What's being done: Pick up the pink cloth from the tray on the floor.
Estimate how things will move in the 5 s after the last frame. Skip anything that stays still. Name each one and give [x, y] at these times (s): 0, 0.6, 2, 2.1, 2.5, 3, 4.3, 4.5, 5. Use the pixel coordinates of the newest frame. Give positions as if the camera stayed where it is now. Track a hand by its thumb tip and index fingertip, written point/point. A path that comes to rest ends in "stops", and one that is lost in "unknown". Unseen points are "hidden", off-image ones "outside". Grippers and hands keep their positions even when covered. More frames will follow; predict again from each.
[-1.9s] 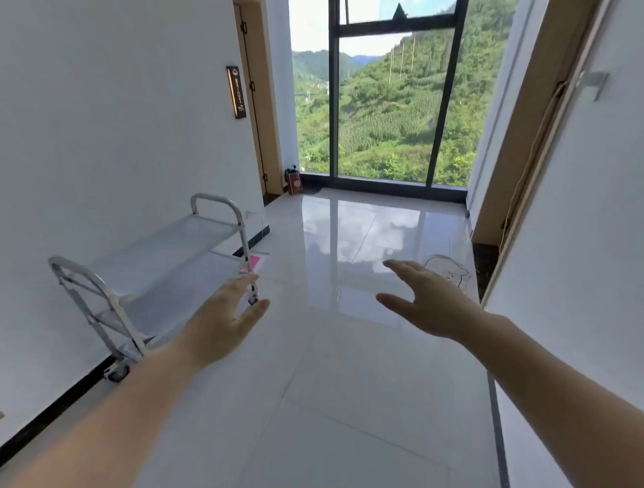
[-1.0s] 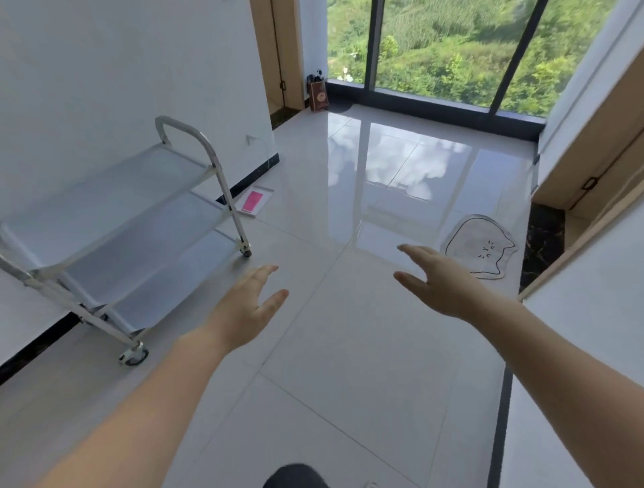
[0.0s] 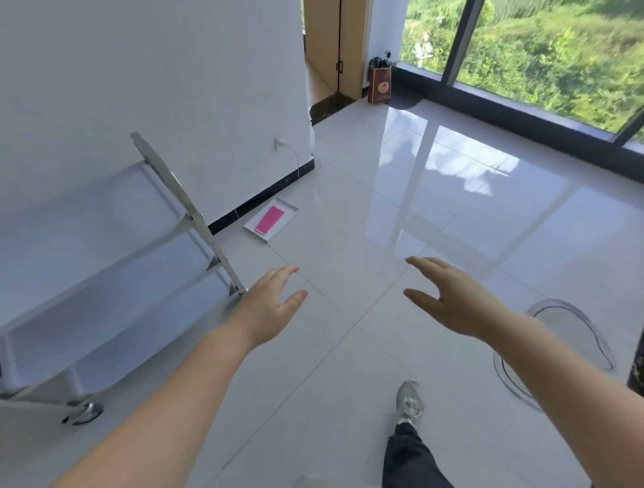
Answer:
pink cloth: [270, 219] [270, 219] [270, 219] [270, 219] [270, 219] [270, 219] [237, 178] [212, 148] [172, 49]
left hand: [304, 287]/[297, 262] [335, 202]/[320, 192] [277, 125]/[266, 129] [268, 131]/[259, 134] [244, 154]/[237, 156] [260, 211]/[253, 212] [231, 189]/[230, 190] [211, 160]/[205, 159] [171, 68]/[168, 68]
right hand: [406, 290]/[405, 255] [401, 163]/[389, 145] [289, 94]/[277, 95] [281, 98]/[271, 99] [264, 131]/[255, 134] [275, 202]/[269, 206] [239, 175]/[239, 176] [216, 140]/[213, 147] [167, 18]/[159, 24]

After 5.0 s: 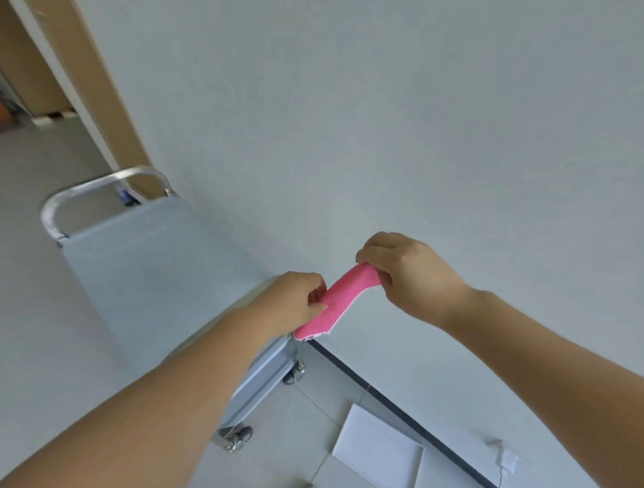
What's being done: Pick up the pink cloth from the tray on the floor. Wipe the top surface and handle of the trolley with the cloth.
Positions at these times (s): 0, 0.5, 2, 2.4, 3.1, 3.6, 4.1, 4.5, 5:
pink cloth: [340, 300] [190, 426] [140, 326] [152, 313] [181, 316] [178, 326] [203, 305] [253, 287] [231, 293]
left hand: [324, 305]/[324, 301] [166, 404]/[169, 391] [121, 314]/[143, 299] [120, 294]/[141, 285] [167, 287]/[182, 284] stops
right hand: [392, 268]/[361, 264] [295, 344]/[248, 337] [194, 344]/[225, 336] [223, 332]/[224, 334] [165, 325]/[183, 311] [172, 339]/[181, 324] [205, 316]/[213, 299] [260, 286]/[279, 279] [241, 294]/[258, 282]

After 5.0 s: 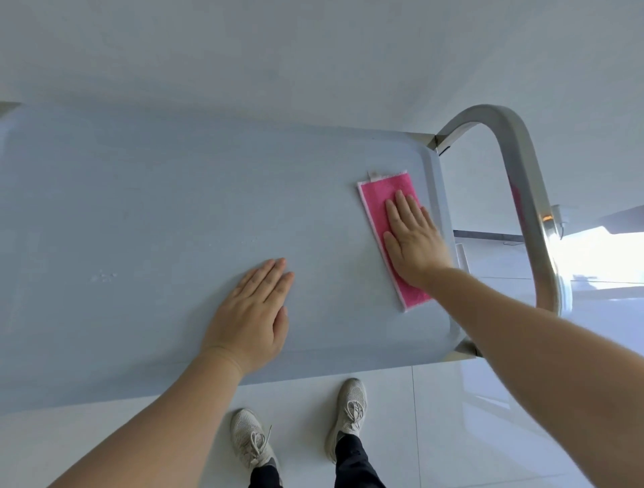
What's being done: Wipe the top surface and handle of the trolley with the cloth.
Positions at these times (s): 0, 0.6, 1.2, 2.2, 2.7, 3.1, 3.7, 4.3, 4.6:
pink cloth: [401, 239] [403, 310] [424, 201] [358, 288] [350, 316] [320, 331] [334, 210] [326, 178] [294, 242]
left hand: [280, 305]/[281, 278] [281, 304]/[279, 276] [282, 303]/[281, 276] [280, 305]/[282, 275] [238, 310]/[237, 284] [198, 320]/[202, 287] [201, 313]/[206, 283] stops
right hand: [387, 230]/[391, 198] [390, 298]/[396, 263] [409, 189]/[420, 163] [337, 282]/[340, 245] [333, 308]/[335, 267] [304, 335]/[298, 296] [321, 204]/[318, 173] [311, 170]/[315, 139] [279, 236]/[280, 202]

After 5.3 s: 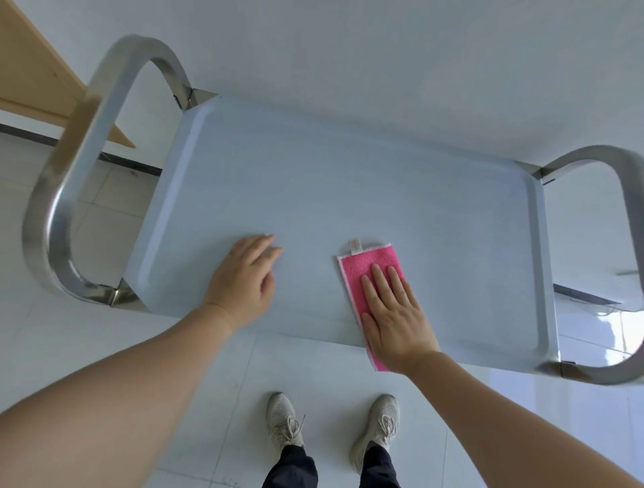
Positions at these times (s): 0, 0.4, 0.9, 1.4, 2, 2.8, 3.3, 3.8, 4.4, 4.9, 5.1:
pink cloth: [382, 307] [358, 305] [375, 246] [391, 175] [349, 193] [302, 295] [303, 291] [311, 189] [293, 153] [257, 208] [246, 237]
left hand: [268, 272]/[271, 258] [236, 266]/[242, 248] [236, 266]/[244, 246] [235, 265]/[244, 246] [231, 265]/[236, 246] [221, 264]/[225, 239] [185, 256]/[188, 235] [183, 259]/[189, 235] [182, 259]/[189, 235] [181, 256]/[189, 231] [181, 255]/[189, 230]
right hand: [366, 310]/[369, 274] [344, 319]/[343, 284] [358, 240]/[351, 210] [371, 168]/[370, 141] [329, 186]/[334, 158] [282, 292]/[290, 258] [283, 285]/[289, 251] [289, 182]/[292, 154] [267, 146]/[274, 117] [232, 201]/[235, 169] [220, 230]/[226, 197]

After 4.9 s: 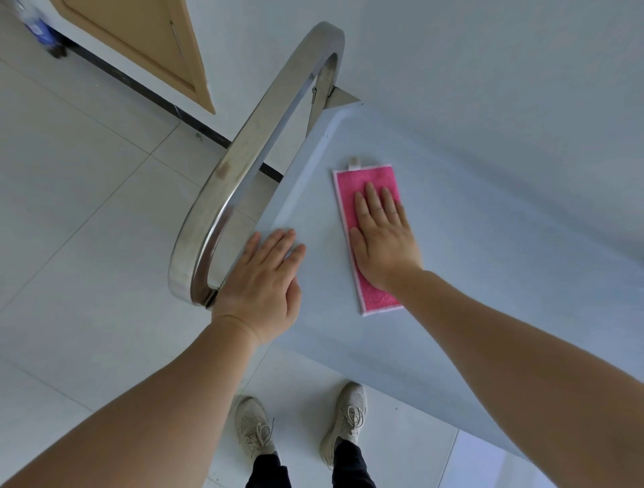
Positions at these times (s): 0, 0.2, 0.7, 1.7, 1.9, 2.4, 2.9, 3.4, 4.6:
pink cloth: [374, 239] [359, 271] [350, 306] [375, 151] [361, 142] [334, 178] [332, 192] [286, 300] outside
left hand: [294, 276]/[297, 244] [295, 274]/[298, 243] [297, 276]/[296, 239] [294, 275]/[298, 230] [295, 273]/[299, 228] [292, 277]/[296, 243] [243, 361]/[256, 348] [195, 426]/[206, 415] outside/[231, 475]
right hand: [352, 225]/[360, 189] [337, 257]/[346, 219] [330, 295]/[333, 253] [357, 132]/[368, 103] [342, 121]/[349, 91] [306, 170]/[308, 134] [302, 185]/[305, 146] [248, 302]/[243, 253] outside

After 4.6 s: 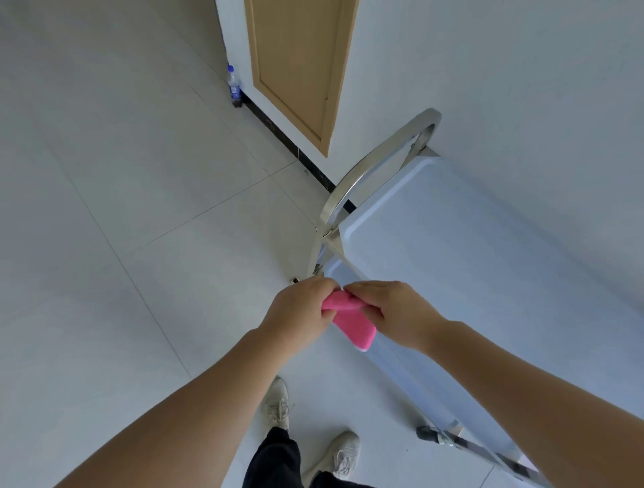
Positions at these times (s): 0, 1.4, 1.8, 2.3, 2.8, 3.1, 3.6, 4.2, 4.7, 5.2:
pink cloth: [349, 315] [328, 243] [359, 272] [426, 329] [505, 398] [561, 452] outside outside outside outside
left hand: [331, 300]/[336, 295] [354, 245]/[321, 240] [389, 273]/[349, 270] [471, 332]/[414, 328] [558, 408]/[492, 394] [622, 469]/[552, 440] outside outside outside outside
right hand: [359, 302]/[339, 293] [405, 375]/[398, 358] [457, 410]/[450, 390] outside/[547, 473] outside outside outside outside outside outside

